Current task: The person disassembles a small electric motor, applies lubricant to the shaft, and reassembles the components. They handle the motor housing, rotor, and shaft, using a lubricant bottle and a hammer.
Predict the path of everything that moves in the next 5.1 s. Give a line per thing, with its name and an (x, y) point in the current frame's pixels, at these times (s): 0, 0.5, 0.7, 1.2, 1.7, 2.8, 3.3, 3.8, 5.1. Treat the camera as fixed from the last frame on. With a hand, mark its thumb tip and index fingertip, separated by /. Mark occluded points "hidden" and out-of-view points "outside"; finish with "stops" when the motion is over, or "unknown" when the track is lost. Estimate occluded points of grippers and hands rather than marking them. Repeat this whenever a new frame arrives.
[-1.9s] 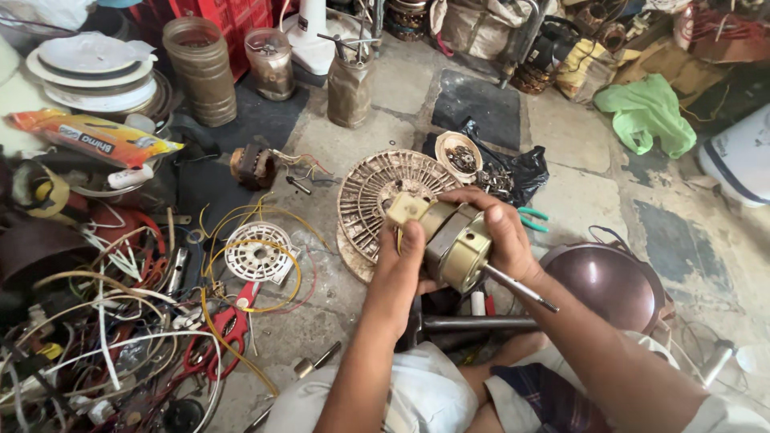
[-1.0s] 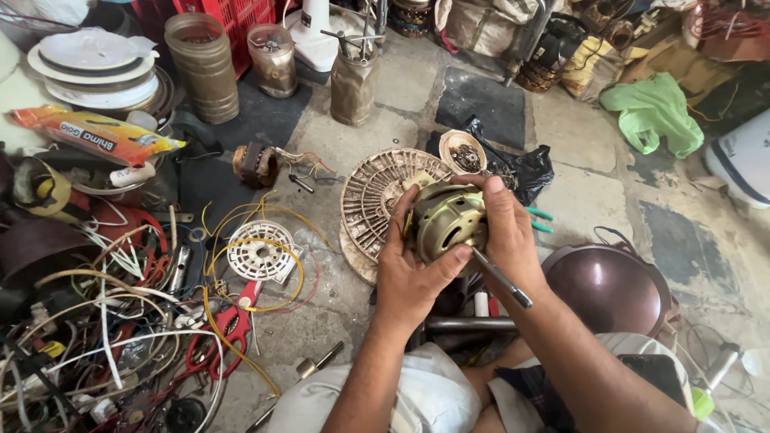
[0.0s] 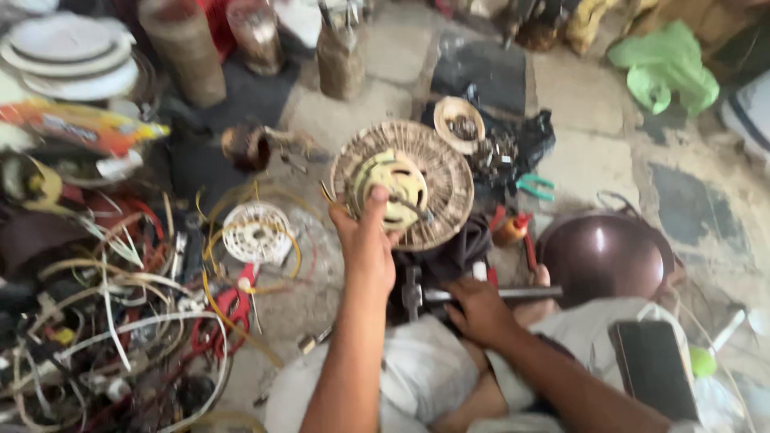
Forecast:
brass motor end housing with cream gearbox: (366, 174) (328, 164) (336, 161) (344, 141) (376, 149) (368, 155) (359, 153) (351, 159) (351, 156)
round brass motor end cover: (395, 195) (358, 173) (371, 174) (394, 175) (416, 186) (419, 185) (416, 183) (406, 186) (405, 186)
square stator with yellow-wrapped coils: (385, 170) (358, 161) (348, 157) (367, 158) (386, 165) (399, 174) (394, 173) (386, 176) (385, 174)
blue rotor with steel shaft: (409, 207) (374, 173) (385, 180) (424, 202) (436, 214) (453, 199) (447, 199) (437, 197) (441, 201)
short dark metal pipe: hidden hidden hidden (466, 290) (540, 178) (454, 243) (458, 304) (489, 187) (459, 325)
left hand: (377, 194)/(352, 188) (346, 187)/(315, 176) (357, 189)/(324, 168) (396, 203)/(338, 159) (403, 211)/(356, 165) (430, 203)/(365, 168) (429, 201)/(359, 170) (423, 200)/(351, 173) (419, 200)/(348, 172)
right hand: (449, 308)/(445, 288) (464, 331)/(455, 313) (460, 321)/(456, 311) (476, 269)/(479, 248) (480, 203)/(520, 160) (428, 257)/(449, 231) (445, 298)/(447, 289) (476, 186)/(474, 166) (461, 343)/(465, 297)

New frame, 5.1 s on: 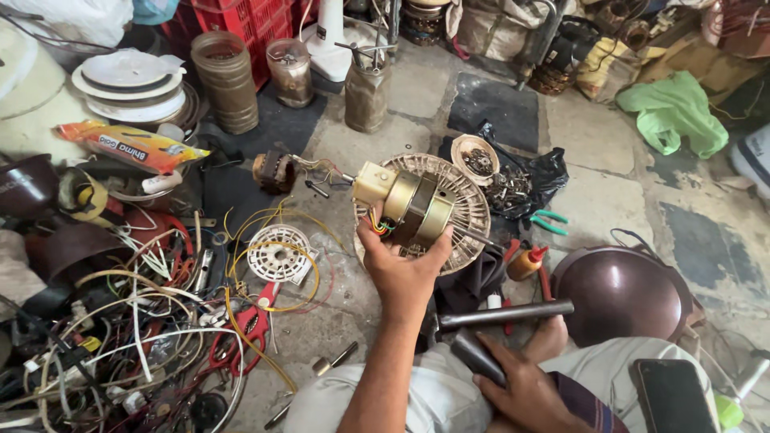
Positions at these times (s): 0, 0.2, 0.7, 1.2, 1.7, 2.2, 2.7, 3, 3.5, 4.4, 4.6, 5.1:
brass motor end housing with cream gearbox: (387, 189) (389, 192) (406, 196) (387, 196) (362, 193) (373, 190) (373, 188) (359, 189) (353, 189) (361, 185) (358, 183) (366, 183)
round brass motor end cover: (434, 218) (439, 214) (442, 223) (426, 214) (411, 211) (418, 211) (419, 211) (404, 207) (401, 206) (408, 206) (407, 204) (410, 211)
square stator with yellow-wrapped coils: (416, 207) (418, 206) (422, 208) (404, 204) (389, 205) (396, 204) (399, 203) (382, 201) (379, 200) (387, 200) (386, 196) (393, 200)
blue rotor with steel shaft: (467, 233) (472, 237) (477, 242) (459, 233) (446, 223) (450, 228) (448, 228) (438, 221) (435, 220) (441, 221) (439, 218) (445, 224)
short dark metal pipe: (478, 357) (474, 342) stops
left hand: (447, 231)/(383, 203) (447, 235)/(390, 204) (445, 236)/(403, 206) (426, 228)/(383, 205) (420, 225)/(361, 206) (426, 225)/(368, 201) (426, 227)/(368, 199) (413, 223)/(355, 202) (410, 221)/(352, 202) (421, 220)/(358, 194) (417, 221)/(355, 195) (423, 222)/(365, 195)
right hand: (478, 376)/(483, 330) (481, 323)/(495, 283) (432, 258)/(464, 189) (472, 249)/(480, 200) (482, 232)/(488, 236) (487, 235)/(488, 247) (473, 238)/(471, 242) (468, 237)/(472, 228) (469, 237)/(472, 227) (476, 224)/(463, 247) (463, 230)/(466, 223) (476, 216)/(464, 251)

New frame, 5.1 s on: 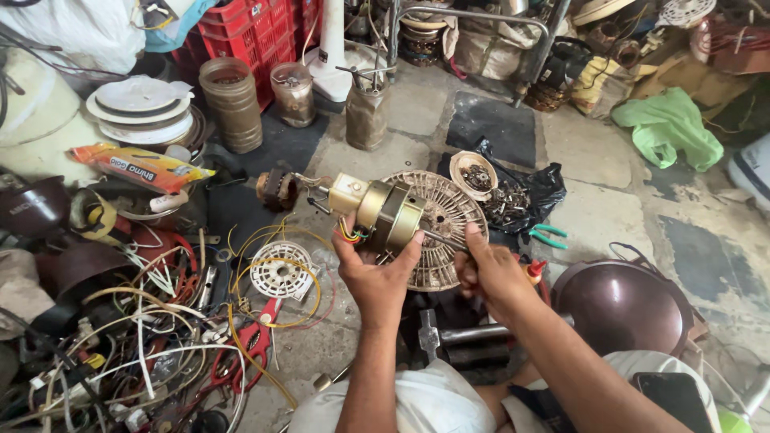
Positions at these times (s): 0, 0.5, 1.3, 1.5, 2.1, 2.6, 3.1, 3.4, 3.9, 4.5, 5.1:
brass motor end housing with cream gearbox: (361, 200) (359, 201) (396, 207) (411, 210) (396, 226) (364, 216) (393, 235) (409, 240) (444, 248) (443, 259) (443, 259)
round brass motor end cover: (404, 226) (404, 223) (438, 228) (450, 230) (435, 245) (462, 269) (530, 329) (555, 375) (559, 377) (564, 397) (529, 400)
square stator with yellow-wrapped coils: (387, 215) (385, 215) (419, 223) (432, 224) (419, 236) (439, 263) (506, 315) (531, 358) (540, 360) (544, 378) (507, 393)
blue rotor with steel shaft: (439, 238) (437, 237) hidden hidden hidden hidden hidden hidden (516, 336) hidden hidden
left hand: (417, 236)/(360, 212) (414, 236)/(356, 211) (438, 255)/(384, 220) (418, 253)/(391, 220) (397, 232)/(378, 235) (360, 223)/(346, 232) (360, 232)/(383, 232) (373, 232)/(396, 243) (426, 247)/(403, 245) (510, 395)/(477, 365) (508, 392)/(491, 376)
right hand: (470, 230)/(460, 264) (468, 231)/(467, 269) (421, 250)/(438, 204) (425, 254)/(450, 211) (414, 271)/(442, 217) (440, 301)/(460, 243) (504, 360)/(525, 298) (530, 405)/(548, 341) (535, 406)/(549, 341) outside/(553, 359) outside/(519, 355)

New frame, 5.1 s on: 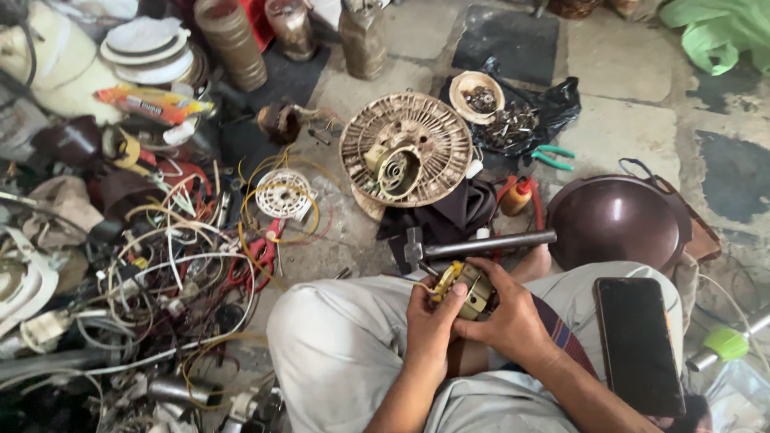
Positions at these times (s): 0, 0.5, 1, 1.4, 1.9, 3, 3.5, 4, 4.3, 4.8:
round brass motor end cover: (476, 295) (485, 316) (538, 264) (536, 240) (455, 245) (402, 229) (386, 220) (355, 234) (348, 246) (340, 243)
square stator with yellow-wrapped coils: (451, 286) (421, 271) (479, 337) (474, 331) stops
blue rotor with steel shaft: hidden (464, 305) (522, 247) (518, 222) (452, 232) (607, 183) (590, 192) (567, 176) (557, 173) (554, 181)
left hand: (457, 288)/(449, 277) (420, 273)/(412, 265) (482, 366)/(478, 335) (465, 333)/(463, 290) (487, 263)/(445, 225) (428, 261)/(382, 210) (411, 255)/(370, 203) (348, 260)/(341, 211) (324, 254)/(327, 228) (520, 202)/(518, 165)
right hand: (454, 321)/(472, 258) (465, 345)/(480, 275) (513, 284)/(554, 226) (504, 263)/(548, 197) (480, 274)/(488, 208) (623, 193)/(615, 165) (617, 188)/(599, 185) (592, 175)/(577, 172) (579, 175)/(564, 163) (577, 186)/(560, 168)

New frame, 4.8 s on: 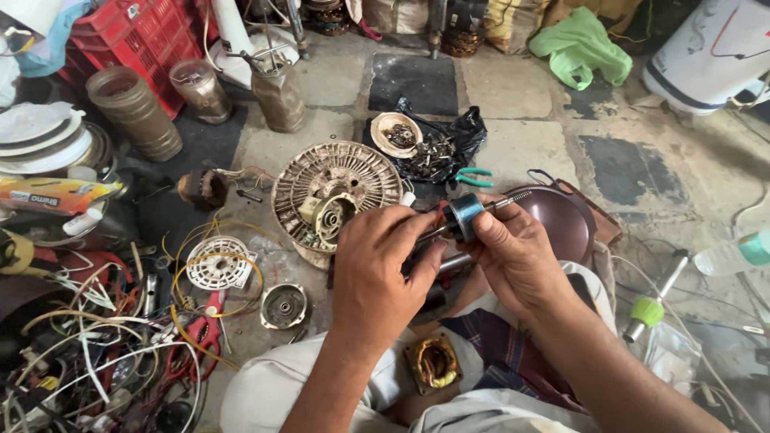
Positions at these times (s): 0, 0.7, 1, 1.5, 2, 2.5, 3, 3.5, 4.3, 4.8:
blue rotor with steel shaft: (466, 218) (462, 221) (462, 222) (461, 225) (473, 222) (467, 234) (548, 191) (482, 211) (430, 245) (398, 267)
left hand: (440, 244)/(430, 211) (444, 245)/(434, 225) (447, 244)/(432, 223) (446, 248)/(435, 231) (448, 261)/(437, 235) (434, 269)/(424, 256) (281, 335)/(284, 327) (187, 366)/(182, 357) (202, 372)/(188, 369) (323, 317)/(333, 300)
right hand: (487, 217)/(471, 202) (486, 220)/(473, 204) (481, 220)/(466, 206) (478, 224)/(465, 209) (494, 217)/(481, 202) (487, 225)/(476, 213) (578, 184)/(564, 187) (503, 205)/(487, 204) (442, 242)/(436, 225) (401, 279)/(407, 241)

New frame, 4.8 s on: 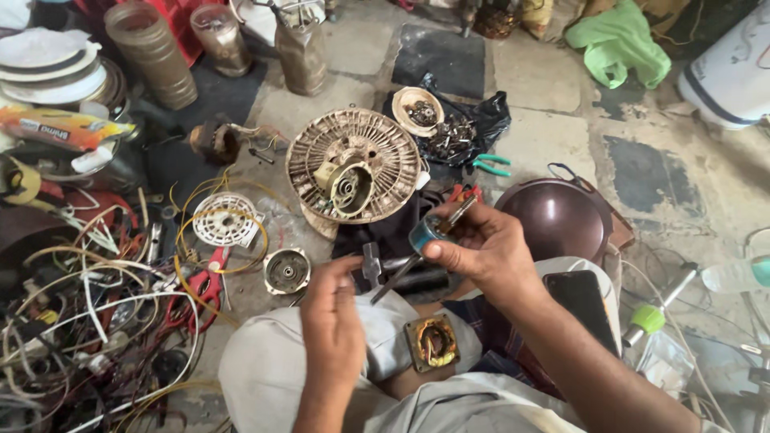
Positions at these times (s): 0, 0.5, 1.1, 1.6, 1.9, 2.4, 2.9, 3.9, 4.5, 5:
blue rotor with steel shaft: (427, 238) (440, 234) (448, 247) (440, 251) (439, 238) (448, 263) (447, 268) (453, 267) (432, 249) (385, 245)
left hand: (348, 278)/(358, 263) (421, 269)/(416, 257) (426, 277)/(418, 259) (415, 280)/(408, 263) (433, 275)/(426, 264) (395, 255)/(403, 232) (417, 245)/(418, 228) (427, 260)/(432, 250) (450, 265)/(432, 226) (377, 253)/(375, 232)
right hand: (431, 249)/(437, 213) (472, 226)/(446, 208) (479, 236)/(468, 222) (504, 211)/(495, 196) (495, 204)/(481, 204) (457, 233)/(444, 238) (453, 236)/(441, 244) (447, 231)/(438, 240) (437, 218)/(433, 223) (468, 215)/(455, 210)

